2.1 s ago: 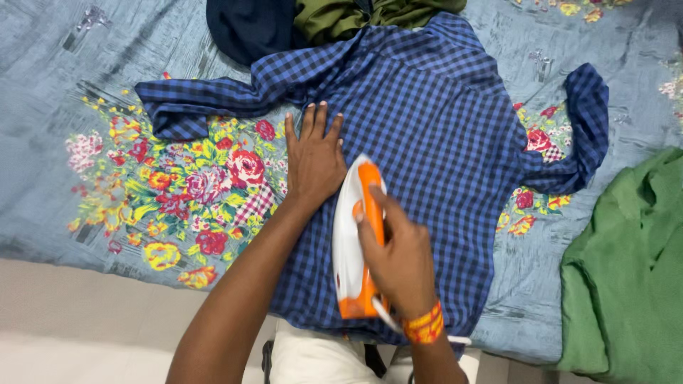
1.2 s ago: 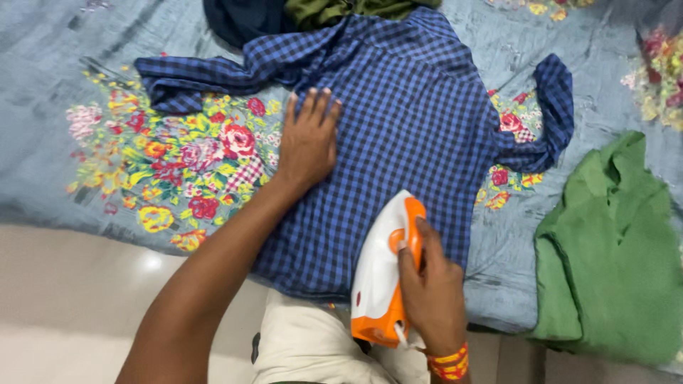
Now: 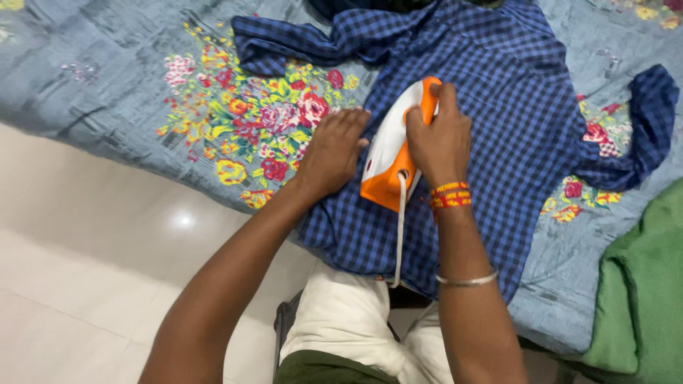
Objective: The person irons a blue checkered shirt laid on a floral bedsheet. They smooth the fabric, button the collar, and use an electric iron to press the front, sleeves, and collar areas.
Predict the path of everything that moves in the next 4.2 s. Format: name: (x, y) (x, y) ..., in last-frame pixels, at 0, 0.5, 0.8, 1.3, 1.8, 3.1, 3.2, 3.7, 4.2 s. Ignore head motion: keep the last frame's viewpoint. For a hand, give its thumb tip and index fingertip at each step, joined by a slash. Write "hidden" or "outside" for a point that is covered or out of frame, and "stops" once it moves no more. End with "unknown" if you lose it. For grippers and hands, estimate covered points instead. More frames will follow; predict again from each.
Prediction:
white and orange electric iron: (399, 147) (377, 200) (466, 184) (505, 228) (501, 279) (528, 74) (524, 64) (495, 76) (541, 98)
left hand: (362, 140)/(363, 115) (356, 143)/(364, 121) (347, 144)/(371, 120) (426, 182)/(443, 150) (457, 253)/(468, 206) (480, 58)/(477, 23) (479, 59)/(479, 26) (462, 47)/(468, 19) (457, 53)/(463, 25)
right hand: (414, 105)/(433, 88) (387, 166)/(411, 146) (482, 150)/(509, 134) (529, 200)/(553, 190) (521, 265)/(540, 240) (537, 72)/(567, 31) (542, 49)/(570, 10) (506, 62)/(528, 18) (559, 86)/(582, 43)

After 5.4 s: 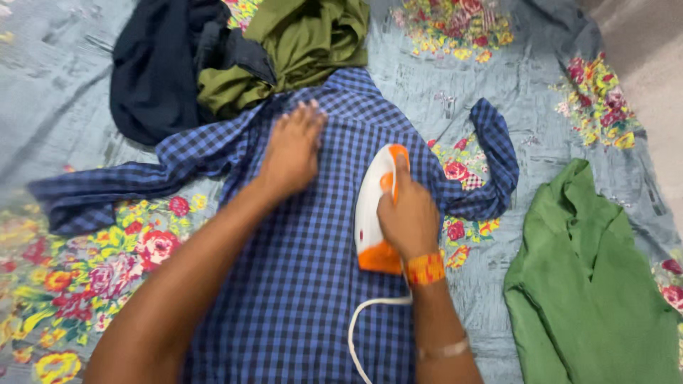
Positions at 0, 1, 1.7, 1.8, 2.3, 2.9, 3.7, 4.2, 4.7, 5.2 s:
white and orange electric iron: (381, 210) (334, 185) (297, 243) (299, 199) (240, 337) (235, 262) (231, 315) (278, 254) (340, 369) outside
left hand: (313, 146)/(318, 115) (296, 190)/(299, 164) (266, 199)/(255, 165) (264, 201)/(253, 169) (248, 192)/(250, 169) (237, 191)/(245, 166) (233, 189)/(245, 168) (238, 193)/(250, 173) (249, 196)/(258, 176) (241, 299)/(251, 254)
right hand: (390, 194)/(405, 151) (341, 154)/(356, 115) (306, 218)/(320, 166) (308, 173)/(318, 126) (264, 299)/(277, 246) (248, 222)/(259, 178) (252, 271)/(267, 226) (286, 208)/(299, 173) (366, 318)/(381, 271) (322, 346)/(333, 290)

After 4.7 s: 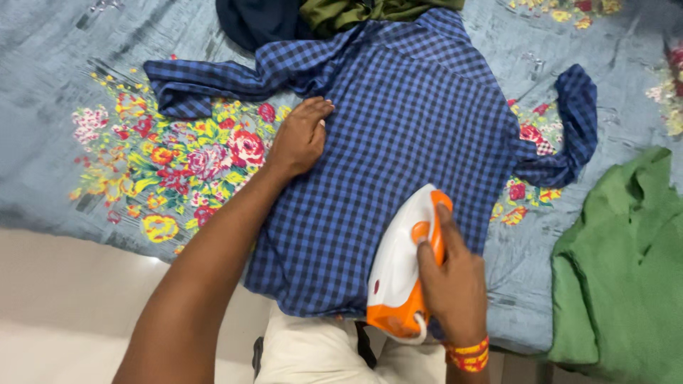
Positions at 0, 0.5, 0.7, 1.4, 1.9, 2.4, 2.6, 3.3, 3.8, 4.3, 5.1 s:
white and orange electric iron: (408, 265) (380, 275) (347, 264) (419, 283) (506, 271) (601, 269) (591, 259) (583, 261) stops
blue checkered shirt: (386, 165) (386, 165) (386, 165) (386, 165) (386, 165) (386, 165) (386, 165) (386, 165) (373, 174) (361, 185) (357, 182)
left hand: (321, 124)/(331, 108) (308, 209)/(323, 170) (299, 213)/(310, 174) (311, 218)/(318, 187) (369, 214)/(376, 180) (439, 218)/(441, 191) (439, 219)/(441, 192) (440, 216)/(446, 186) (406, 143)/(403, 114) (396, 81)/(388, 79) (354, 93)/(370, 67)
right hand: (423, 241)/(442, 204) (388, 250)/(404, 204) (355, 240)/(363, 196) (421, 253)/(440, 215) (508, 268)/(574, 246) (535, 283)/(567, 281) (520, 274)/(545, 269) (475, 292)/(507, 300) (465, 156)/(528, 157) (401, 179)/(393, 173) (410, 99)/(415, 71)

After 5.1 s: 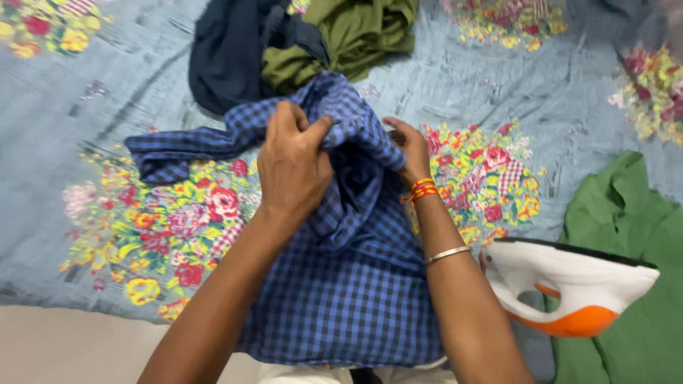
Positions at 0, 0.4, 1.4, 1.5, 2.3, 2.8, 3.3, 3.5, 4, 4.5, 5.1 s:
blue checkered shirt: (341, 224) (320, 222) (330, 236) (323, 226) (362, 291) (338, 243) (355, 209) (350, 198) (353, 188) (343, 178) (341, 199)
left hand: (318, 149)/(329, 125) (275, 147)/(288, 106) (215, 149)/(230, 127) (185, 114)/(191, 91) (227, 223)/(137, 208) (298, 200)/(285, 196) (355, 95)/(339, 95) (363, 105)/(342, 82) (330, 248)/(325, 235) (304, 266)/(311, 250) (326, 318)/(328, 295)
right hand: (384, 139)/(384, 114) (325, 138)/(321, 93) (481, 140)/(478, 134) (488, 169)/(508, 168) (544, 272)/(589, 267) (445, 232)/(453, 216) (461, 117)/(454, 125) (425, 133)/(453, 117) (391, 275)/(398, 260) (468, 256)/(466, 245) (486, 206)/(493, 191)

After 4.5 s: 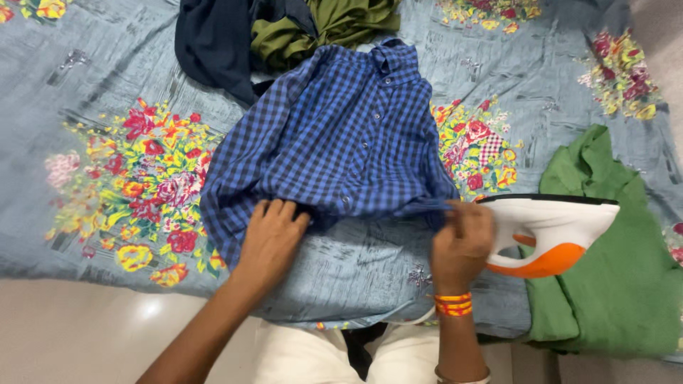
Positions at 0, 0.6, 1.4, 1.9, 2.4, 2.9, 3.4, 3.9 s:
blue checkered shirt: (336, 144) (336, 162) (338, 165) (336, 181) (339, 179) (346, 190) (349, 189) (348, 197)
left hand: (298, 230)/(304, 214) (322, 272)/(324, 250) (332, 267)/(330, 242) (294, 242)/(270, 208) (261, 222)/(261, 225) (269, 238)/(250, 205) (264, 220)/(245, 190) (324, 93)/(307, 64)
right hand: (453, 217)/(452, 206) (471, 167)/(478, 153) (370, 258)/(376, 226) (398, 259)/(411, 242) (423, 246)/(430, 243) (431, 262)/(464, 241) (430, 249)/(451, 226) (426, 115)/(436, 100)

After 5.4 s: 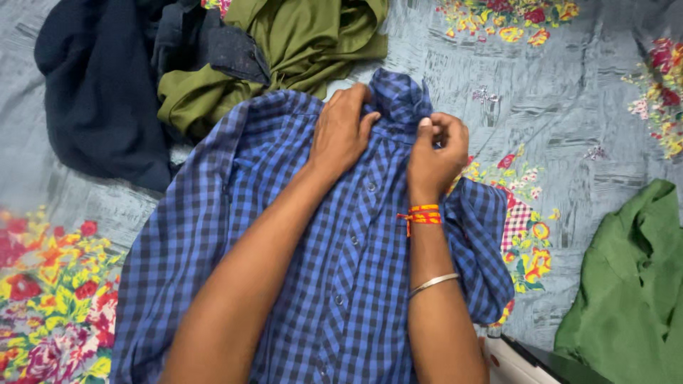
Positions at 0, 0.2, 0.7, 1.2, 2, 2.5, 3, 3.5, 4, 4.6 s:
blue checkered shirt: (320, 256) (320, 256) (321, 251) (320, 252) (321, 253) (321, 255) (320, 255) (317, 268) (309, 289) (312, 311)
left hand: (375, 117)/(370, 95) (379, 126)/(385, 99) (373, 123)/(397, 88) (378, 129)/(393, 105) (374, 126)/(390, 101) (383, 121)/(381, 103) (382, 115)/(382, 93) (332, 189)/(331, 166) (257, 228)/(251, 186) (233, 337)/(216, 297)
right hand: (427, 123)/(431, 123) (427, 124)/(432, 123) (408, 123)/(419, 117) (418, 125)/(425, 124) (400, 132)/(403, 110) (424, 138)/(429, 116) (412, 132)/(414, 119) (387, 149)/(385, 129) (370, 274)/(394, 235) (375, 381)/(396, 338)

